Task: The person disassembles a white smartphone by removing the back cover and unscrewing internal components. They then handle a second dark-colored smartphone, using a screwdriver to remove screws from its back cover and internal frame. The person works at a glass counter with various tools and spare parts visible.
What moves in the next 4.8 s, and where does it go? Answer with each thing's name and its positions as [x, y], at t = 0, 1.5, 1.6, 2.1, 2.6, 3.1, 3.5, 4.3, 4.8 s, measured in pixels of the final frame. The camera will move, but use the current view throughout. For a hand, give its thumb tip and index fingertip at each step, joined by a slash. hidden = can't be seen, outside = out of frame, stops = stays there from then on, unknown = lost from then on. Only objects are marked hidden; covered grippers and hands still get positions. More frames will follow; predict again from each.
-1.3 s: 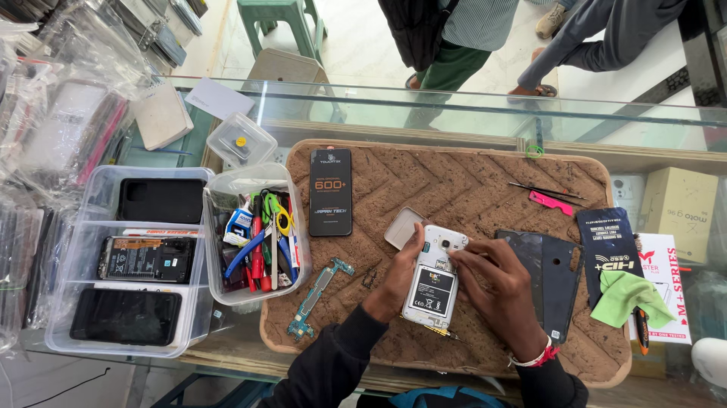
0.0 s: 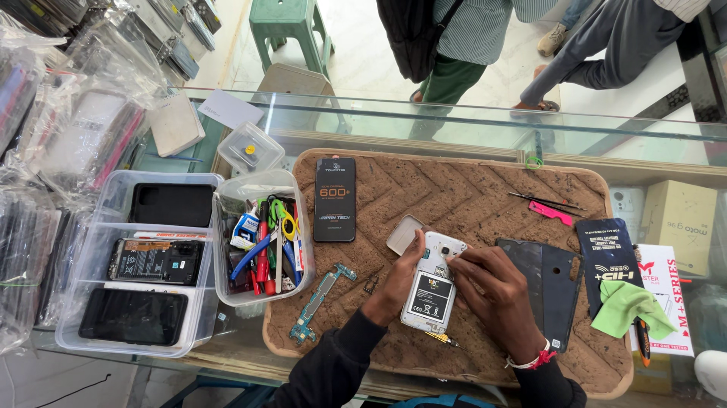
left hand: [413, 236]/[455, 248] [419, 234]/[464, 248] [420, 233]/[463, 251] [424, 236]/[467, 258] [421, 234]/[468, 253] [424, 235]/[462, 257] [423, 234]/[466, 252] [426, 236]/[471, 261] [429, 237]/[473, 262]
right hand: [453, 277]/[451, 259] [467, 264]/[465, 251] [463, 266]/[460, 256] [468, 273]/[455, 259] [465, 273]/[464, 260] [460, 273]/[466, 264] [464, 273]/[466, 260] [470, 279]/[463, 266] [473, 273]/[470, 263]

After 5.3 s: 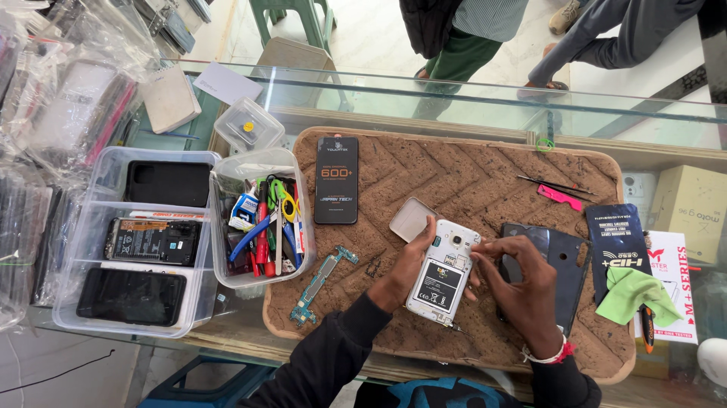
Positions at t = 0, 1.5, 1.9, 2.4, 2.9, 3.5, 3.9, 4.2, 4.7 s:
left hand: [428, 217]/[478, 237] [432, 223]/[464, 236] [430, 225]/[457, 240] [426, 220]/[466, 231] stops
right hand: [476, 257]/[488, 246] [463, 256]/[488, 248] [457, 256]/[488, 251] [462, 257]/[491, 257] [456, 260]/[482, 262] [458, 263]/[482, 264] [463, 259]/[488, 263] [466, 257]/[487, 261] [456, 257]/[477, 262]

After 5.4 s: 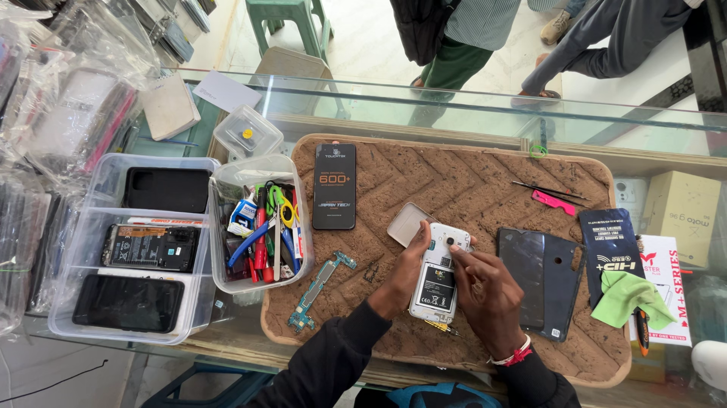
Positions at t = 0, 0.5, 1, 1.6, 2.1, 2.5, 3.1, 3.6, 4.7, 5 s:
white smartphone with exposed battery: [440, 274] [436, 274] [436, 272] [432, 273] [438, 257] [438, 235] [444, 240] [442, 240] [446, 243] [447, 243]
left hand: [420, 224]/[465, 239] [417, 221]/[469, 240] [418, 220]/[468, 237] [409, 222]/[461, 238] [413, 204]/[470, 222] [419, 184]/[468, 200] [427, 187]/[476, 206] [423, 188]/[471, 205] [428, 193]/[473, 208] [429, 193]/[473, 206]
right hand: [454, 262]/[470, 261] [451, 263]/[466, 258] [452, 264]/[464, 257] [447, 261]/[463, 262] [453, 253]/[453, 232] [454, 226]/[455, 216] [463, 230]/[476, 226] [466, 227]/[483, 221] [467, 224]/[491, 210] [469, 224]/[492, 210]

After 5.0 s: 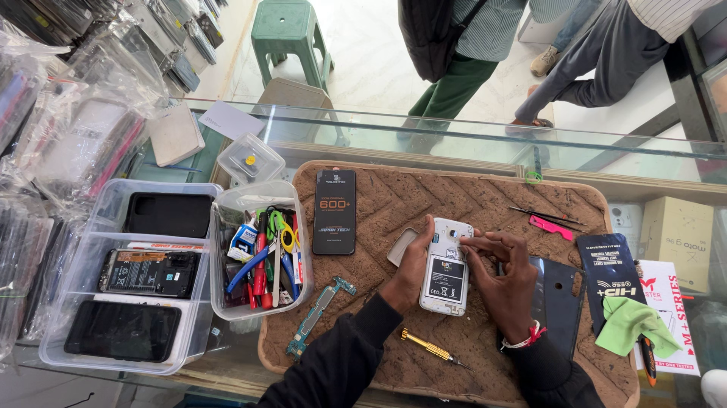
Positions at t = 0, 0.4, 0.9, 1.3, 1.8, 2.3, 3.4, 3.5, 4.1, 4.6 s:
right hand: [468, 249]/[491, 235] [471, 248]/[493, 233] [470, 250]/[500, 237] [469, 252]/[500, 243] [469, 250]/[497, 243] [461, 257]/[478, 246] [464, 254]/[480, 246] [466, 254]/[482, 245] [459, 256]/[471, 250] [457, 257]/[460, 246]

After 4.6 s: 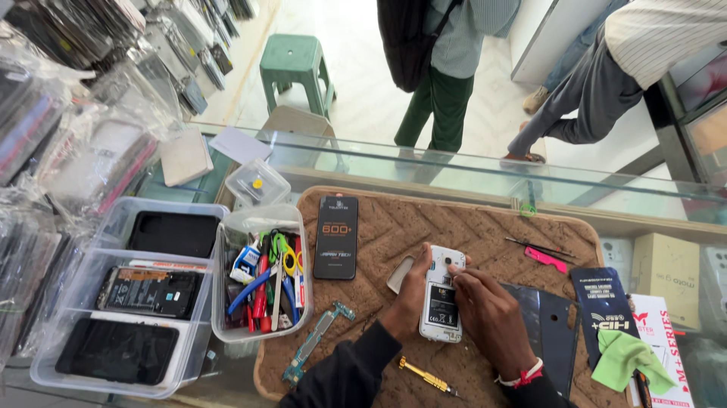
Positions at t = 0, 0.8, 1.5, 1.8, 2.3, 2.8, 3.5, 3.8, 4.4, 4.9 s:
white smartphone with exposed battery: [443, 294] [423, 269] [429, 272] [433, 276] [435, 280] [434, 282] stops
gold precision screwdriver: [429, 379] [429, 379] [521, 248] [496, 244] [489, 247] [463, 254] stops
left hand: [424, 243]/[468, 260] [400, 223]/[450, 236] [409, 224]/[456, 239] [414, 229]/[461, 243] [416, 233]/[457, 248] [416, 235]/[456, 250] [419, 238]/[456, 256] [419, 239]/[456, 249] [418, 238]/[457, 257] [416, 239]/[458, 251]
right hand: [455, 285]/[457, 274] [458, 333]/[466, 328] [497, 260]/[550, 214] [477, 245]/[524, 216] [468, 250]/[512, 223] [460, 260]/[479, 240] [458, 268]/[469, 244] [463, 272]/[468, 246] [461, 264]/[463, 238] [460, 273]/[469, 246]

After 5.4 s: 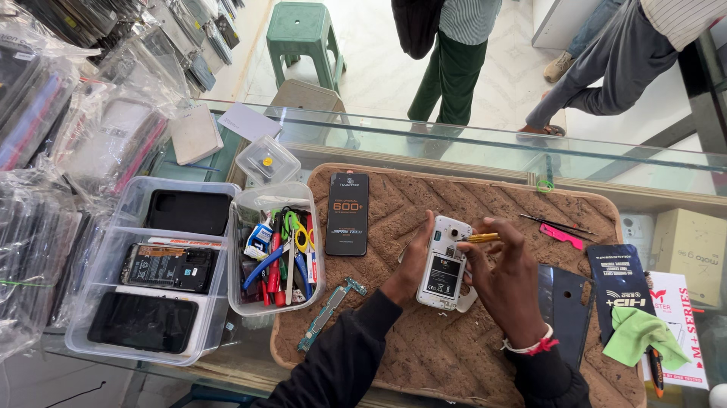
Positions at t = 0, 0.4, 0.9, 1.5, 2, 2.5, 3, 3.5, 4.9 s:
gold precision screwdriver: [480, 238] [484, 236] [476, 241] [504, 235] [505, 234] [494, 238] [493, 237] [479, 239] [481, 240]
left hand: [425, 214]/[469, 233] [423, 211]/[473, 231] [427, 215]/[465, 232] [435, 218]/[471, 235] [436, 219]/[472, 238] [439, 222]/[472, 245] [441, 224]/[476, 247] [437, 221]/[472, 240] [436, 224]/[474, 251]
right hand: [462, 248]/[493, 221] [471, 241]/[497, 219] [468, 247]/[487, 226] [486, 232]/[525, 217] [486, 233]/[527, 216] [474, 241]/[506, 224] [479, 243]/[500, 224] [478, 246]/[493, 229] [481, 246]/[493, 225]

